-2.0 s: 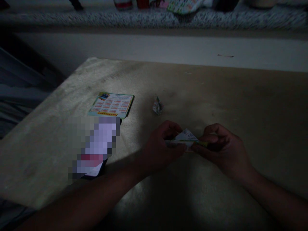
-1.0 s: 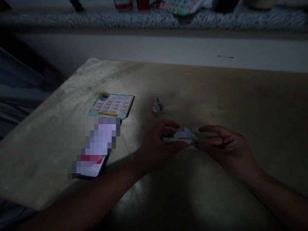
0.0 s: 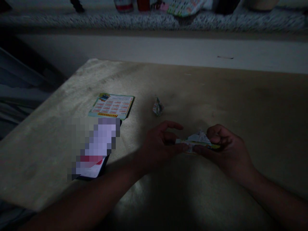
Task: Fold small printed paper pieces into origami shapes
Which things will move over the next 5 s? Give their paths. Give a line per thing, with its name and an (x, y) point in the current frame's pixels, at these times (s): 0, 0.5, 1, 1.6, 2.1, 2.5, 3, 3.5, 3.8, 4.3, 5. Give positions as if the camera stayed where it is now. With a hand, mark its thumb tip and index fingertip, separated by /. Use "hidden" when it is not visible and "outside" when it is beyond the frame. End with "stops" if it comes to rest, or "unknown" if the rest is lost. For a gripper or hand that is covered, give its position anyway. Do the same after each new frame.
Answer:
green and white printed folded paper: (198, 141) (200, 141) (200, 141) (199, 146) (198, 149) (198, 149) (197, 151) (197, 146) (195, 146) (191, 151) (192, 147)
left hand: (191, 147)/(182, 130) (185, 144)/(180, 130) (185, 148)/(179, 133) (190, 152)/(185, 151) (191, 151)/(188, 151) (194, 150)/(191, 150) (195, 149)/(193, 150) (194, 149)/(190, 145) (194, 152)/(190, 148) (193, 156)/(189, 148) (180, 149)/(188, 144)
right hand: (194, 146)/(211, 143) (197, 144)/(216, 142) (196, 145)/(216, 142) (195, 151)/(214, 148) (193, 155)/(211, 150) (191, 156)/(205, 150) (190, 159)/(201, 153) (194, 152)/(199, 139) (196, 153)/(202, 140) (205, 154)/(205, 154) (200, 153)/(200, 149)

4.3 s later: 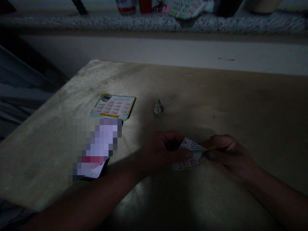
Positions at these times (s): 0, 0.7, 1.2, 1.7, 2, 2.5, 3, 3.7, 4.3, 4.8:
green and white printed folded paper: (193, 152) (193, 148) (189, 139) (186, 138) (184, 138) (187, 140) (186, 140) (187, 139) (189, 139) (192, 137)
left hand: (194, 157)/(190, 149) (182, 151)/(189, 146) (187, 142)/(187, 156) (191, 149)/(185, 159) (192, 150)/(188, 156) (193, 151)/(189, 153) (192, 149)/(189, 154) (193, 151)/(191, 157) (197, 154)/(195, 154) (183, 139)/(185, 143)
right hand: (206, 155)/(206, 155) (201, 154)/(201, 150) (206, 152)/(199, 150) (198, 158)/(196, 155) (196, 156)/(197, 154) (199, 151)/(213, 143) (200, 150)/(216, 148) (201, 150)/(211, 147) (203, 146)/(223, 151) (204, 146)/(215, 136)

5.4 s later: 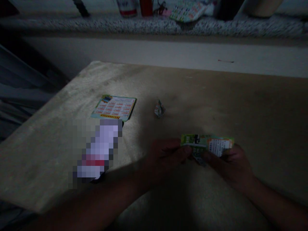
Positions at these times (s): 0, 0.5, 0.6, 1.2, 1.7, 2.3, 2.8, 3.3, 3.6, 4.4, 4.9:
green and white printed folded paper: (206, 146) (212, 145) (212, 146) (215, 153) (217, 155) (217, 155) (216, 156) (216, 155) (216, 156) (201, 140) (193, 148)
left hand: (191, 149)/(193, 156) (192, 154)/(194, 152) (193, 156)/(194, 153) (192, 152)/(188, 156) (194, 157)/(189, 160) (193, 157)/(185, 163) (197, 161)/(187, 165) (196, 159)/(188, 164) (195, 159)/(187, 164) (182, 159)/(186, 155) (178, 152)/(187, 142)
right hand: (199, 158)/(200, 156) (204, 149)/(208, 157) (202, 151)/(208, 159) (200, 157)/(208, 166) (195, 160)/(205, 166) (195, 160)/(208, 171) (195, 162)/(208, 171) (194, 160)/(206, 170) (194, 160)/(205, 171) (203, 149)/(205, 138) (202, 152)/(199, 125)

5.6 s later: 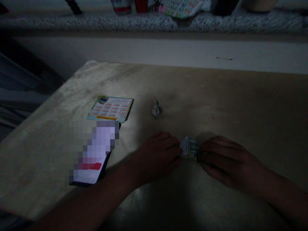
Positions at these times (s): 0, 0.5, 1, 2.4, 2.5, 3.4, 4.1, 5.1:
green and white printed folded paper: (190, 148) (189, 147) (188, 146) (191, 155) (191, 157) (195, 164) (192, 157) (193, 163)
left hand: (181, 158)/(180, 155) (182, 158)/(186, 151) (187, 159)/(184, 141) (189, 153)/(189, 153) (189, 153)/(188, 154) (187, 162)/(189, 163) (182, 142)/(188, 149) (191, 157)/(188, 159)
right hand: (203, 164)/(197, 161) (205, 162)/(197, 157) (200, 151)/(196, 139) (198, 153)/(199, 155) (197, 154)/(198, 155) (194, 157)/(194, 161) (200, 150)/(202, 152) (196, 155)/(195, 157)

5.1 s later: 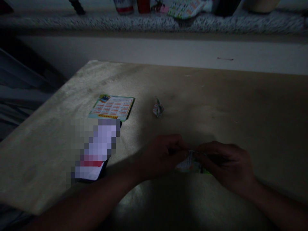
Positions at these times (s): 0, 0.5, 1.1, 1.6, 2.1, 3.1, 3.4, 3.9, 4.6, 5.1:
green and white printed folded paper: (192, 161) (193, 156) (193, 156) (192, 153) (192, 154) (195, 158) (190, 153) (190, 154) (188, 150) (187, 149)
left hand: (190, 155)/(187, 157) (185, 150)/(191, 150) (188, 152)/(189, 153) (188, 149)/(186, 155) (189, 151)/(184, 158) (187, 157)/(191, 158) (184, 148)/(186, 148) (186, 150)/(188, 150) (181, 166)/(180, 153) (181, 159)/(178, 159)
right hand: (195, 154)/(194, 155) (199, 149)/(199, 150) (199, 150)/(199, 151) (195, 151)/(195, 148) (193, 151)/(195, 139) (198, 152)/(191, 153) (205, 149)/(196, 144) (202, 150)/(200, 153) (203, 158)/(199, 153) (204, 159)/(197, 157)

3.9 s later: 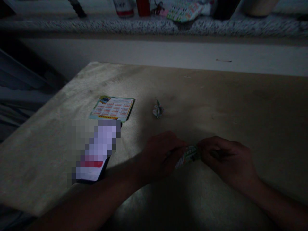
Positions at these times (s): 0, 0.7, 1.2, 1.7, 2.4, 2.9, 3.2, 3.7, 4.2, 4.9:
green and white printed folded paper: (190, 154) (188, 150) (187, 149) (187, 147) stops
left hand: (185, 150)/(187, 150) (181, 166)/(180, 154) (180, 159)/(178, 160) (179, 155)/(178, 151) (176, 151)/(174, 152) (175, 148)/(172, 148) (176, 147)/(172, 147) (176, 148)/(172, 148) (176, 147)/(172, 145) (185, 154)/(187, 152)
right hand: (201, 150)/(199, 153) (202, 158)/(198, 153) (203, 159)/(196, 157) (202, 155)/(201, 157) (202, 153)/(201, 155) (201, 150)/(201, 155) stops

